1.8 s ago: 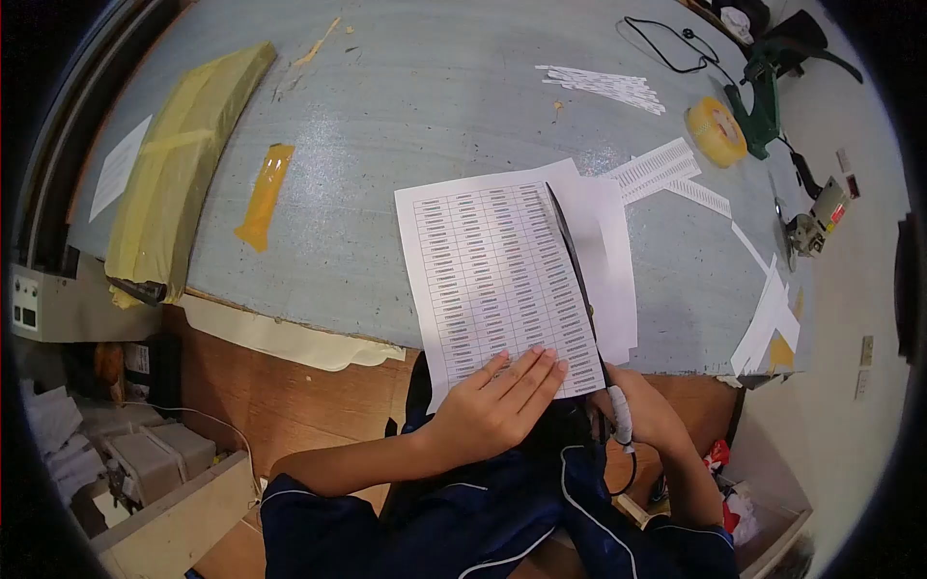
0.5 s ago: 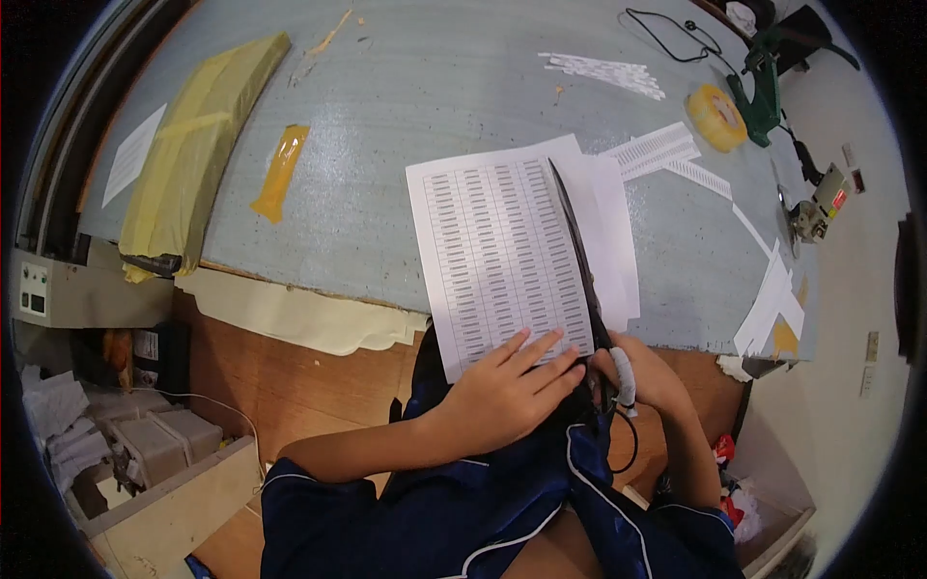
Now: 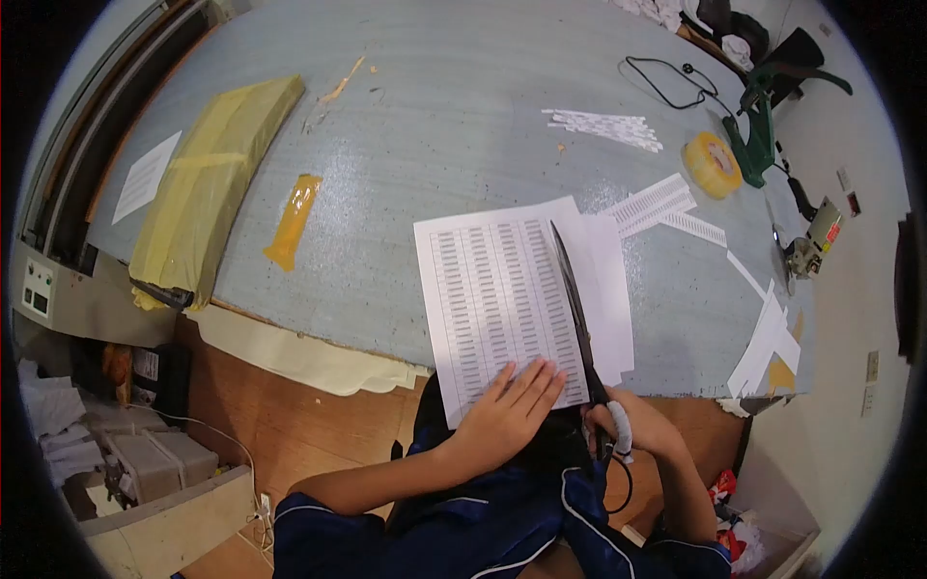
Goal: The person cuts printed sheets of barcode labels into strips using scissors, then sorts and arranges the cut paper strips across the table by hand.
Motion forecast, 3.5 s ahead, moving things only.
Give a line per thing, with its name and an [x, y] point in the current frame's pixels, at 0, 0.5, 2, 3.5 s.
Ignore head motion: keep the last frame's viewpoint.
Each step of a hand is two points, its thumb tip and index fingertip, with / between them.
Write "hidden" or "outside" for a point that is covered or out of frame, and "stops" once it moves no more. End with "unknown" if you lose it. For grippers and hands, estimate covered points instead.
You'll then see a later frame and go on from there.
large black tailor's scissors: [589, 368] [589, 364] [588, 350] [589, 348]
printed barcode label sheet: [501, 313] [502, 308] [501, 312] [507, 331]
left hand: [536, 416]/[557, 376] [538, 422]/[558, 390] [541, 428]/[569, 394] [548, 454]/[579, 418]
right hand: [587, 412]/[581, 411] [587, 416]/[582, 416] [593, 400]/[582, 409] [586, 395]/[584, 387]

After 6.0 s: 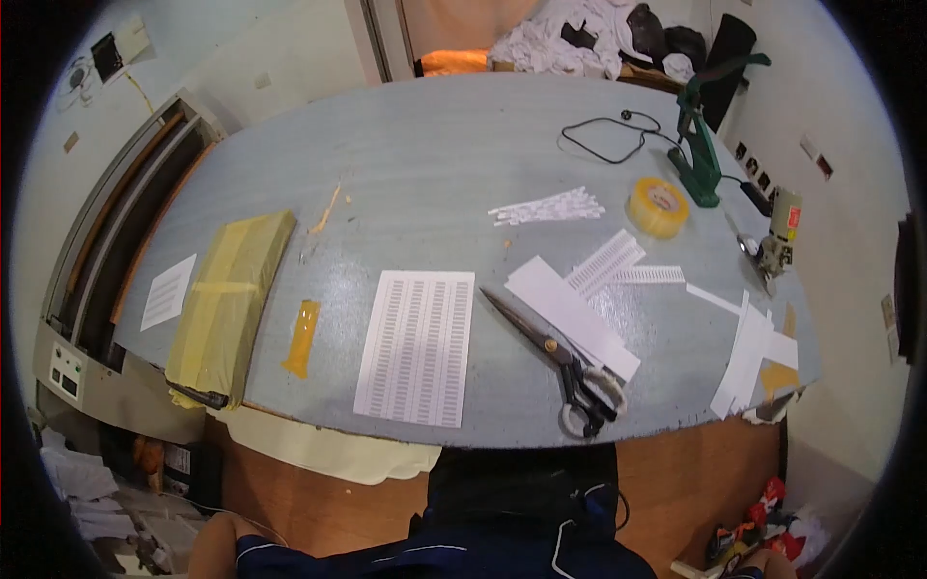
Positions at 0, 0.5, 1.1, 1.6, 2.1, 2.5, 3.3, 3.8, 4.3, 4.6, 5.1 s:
large black tailor's scissors: [558, 353] [558, 353] [558, 353] [558, 353] [558, 353] [558, 353] [558, 353] [558, 353] [558, 353] [555, 349] [593, 419]

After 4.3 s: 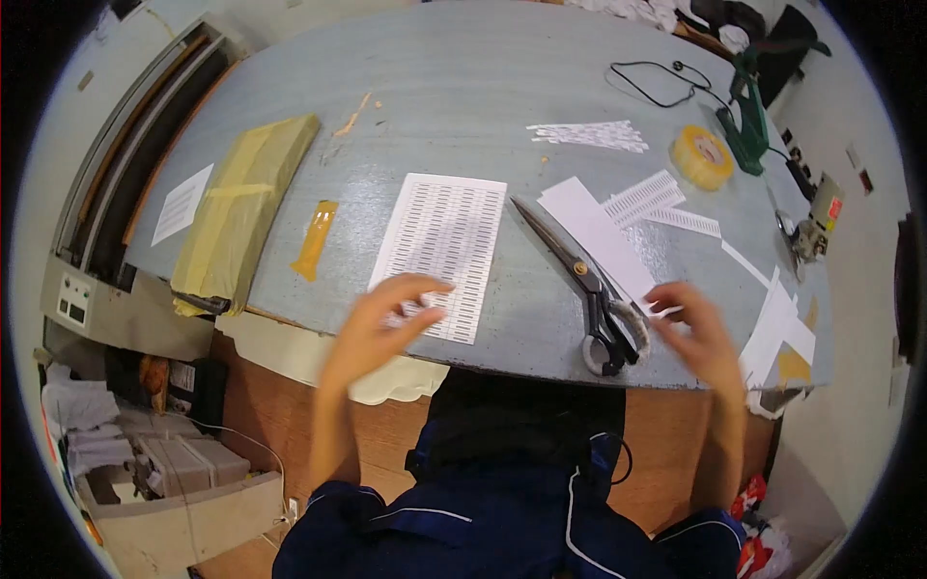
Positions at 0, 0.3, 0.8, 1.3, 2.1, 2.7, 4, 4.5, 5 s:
large black tailor's scissors: [584, 274] [584, 275] [615, 357] [621, 394] [605, 382] [592, 369] [590, 365] [590, 365] [580, 344]
printed barcode label sheet: [440, 253] [435, 254] [440, 262] [461, 281] [472, 286] stops
left hand: [442, 316]/[442, 295] [492, 243]/[456, 218] [489, 303]/[487, 265] [540, 329]/[538, 271] [551, 306]/[540, 265] [535, 293]/[523, 258] stops
right hand: [651, 326]/[650, 302] [605, 349]/[615, 318] [630, 404]/[632, 408] [638, 450]/[621, 453] [631, 422]/[614, 440] [594, 423]/[602, 426] [588, 415]/[607, 432] [587, 416]/[607, 431] [582, 396]/[598, 412]

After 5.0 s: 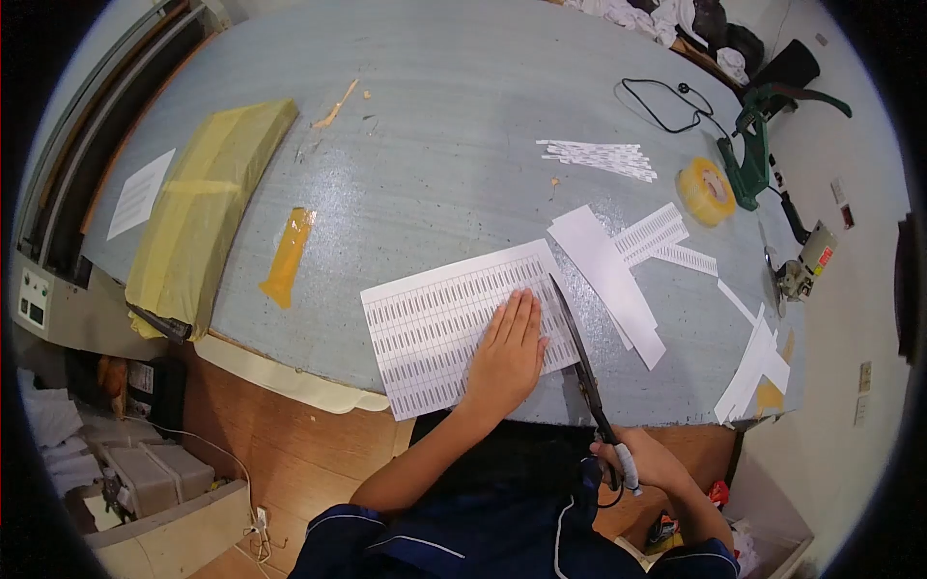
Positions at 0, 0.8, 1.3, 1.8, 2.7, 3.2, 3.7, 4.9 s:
large black tailor's scissors: [589, 391] [586, 380] [583, 379] [587, 367] [584, 342] [581, 341] [579, 346] [595, 444]
printed barcode label sheet: [468, 329] [464, 329] [465, 329] [463, 329] [459, 326] [460, 326] [460, 326] [466, 300]
left hand: [546, 339]/[535, 301] [544, 339]/[534, 302] [542, 338]/[533, 302] [540, 338]/[532, 302] [542, 356]/[551, 327] [543, 357]/[548, 326] [543, 355]/[550, 327] [525, 310]/[505, 269]
right hand: [591, 444]/[602, 455] [587, 432]/[598, 448] [583, 431]/[595, 446] [597, 421]/[600, 427] [592, 396]/[598, 404] [589, 394]/[592, 402] [578, 393]/[592, 405] [631, 492]/[604, 497]

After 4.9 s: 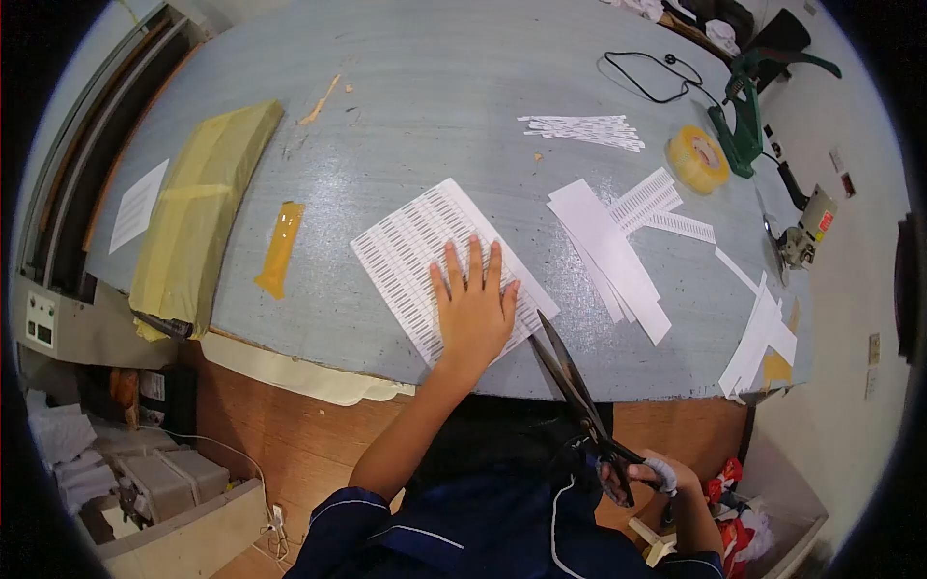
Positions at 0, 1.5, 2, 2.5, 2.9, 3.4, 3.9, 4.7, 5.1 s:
large black tailor's scissors: [592, 420] [579, 378] [577, 377] [576, 376] [577, 376] [569, 361] [559, 346] [551, 331] [550, 316]
right hand: [630, 469]/[605, 476] [592, 438]/[602, 437] [588, 435]/[604, 438] [585, 433]/[604, 442] [583, 434]/[603, 441] [576, 420]/[593, 425] [572, 405]/[583, 413] [566, 387]/[578, 392] [572, 371]/[579, 377]

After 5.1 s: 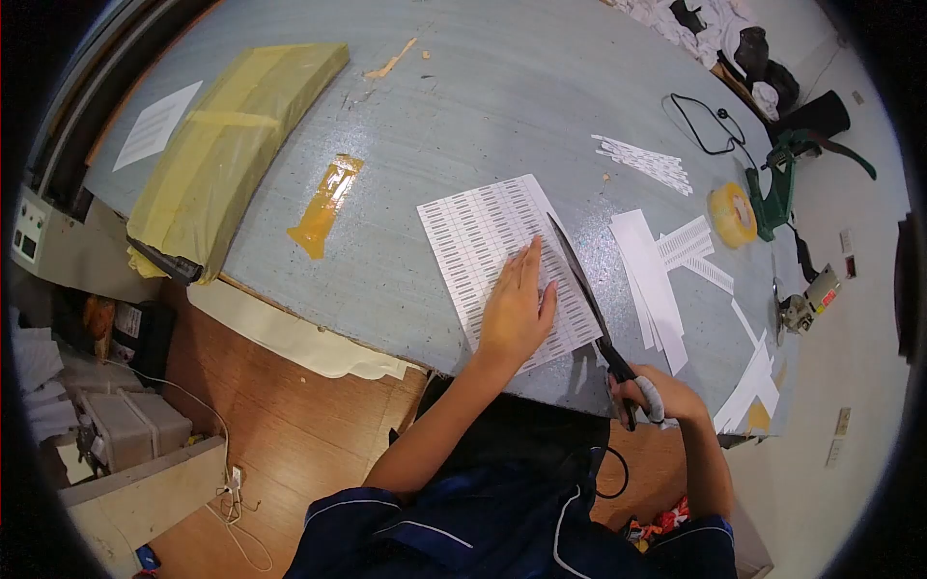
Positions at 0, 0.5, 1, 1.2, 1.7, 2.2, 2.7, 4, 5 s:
large black tailor's scissors: [601, 333] [599, 323] [596, 321] [597, 322] [596, 312] [589, 297] [590, 295] [714, 384] [726, 375]
printed barcode label sheet: [508, 272] [507, 271] [505, 271] [504, 272] [506, 271] [504, 271] [502, 272] [482, 263] [482, 263]
bunch of wide blank paper offcuts: [649, 288] [649, 288] [649, 288] [649, 288] [649, 288] [649, 288] [649, 288] [649, 288] [637, 323]
narrow blank paper strip: hidden hidden hidden hidden hidden hidden [562, 228] [580, 255] [583, 341]
left hand: [554, 284]/[534, 238] [552, 283]/[533, 239] [549, 283]/[532, 238] [544, 280]/[531, 237] [532, 282]/[520, 234] [515, 290]/[512, 253] [515, 291]/[516, 256] [581, 293]/[594, 274] [633, 355]/[655, 313]
right hand: [614, 388]/[615, 394] [602, 369]/[607, 378] [600, 371]/[610, 380] [599, 369]/[610, 376] [595, 357]/[603, 370] [591, 337]/[602, 346] [594, 334]/[604, 347] [683, 423]/[688, 435] [689, 385]/[704, 392]

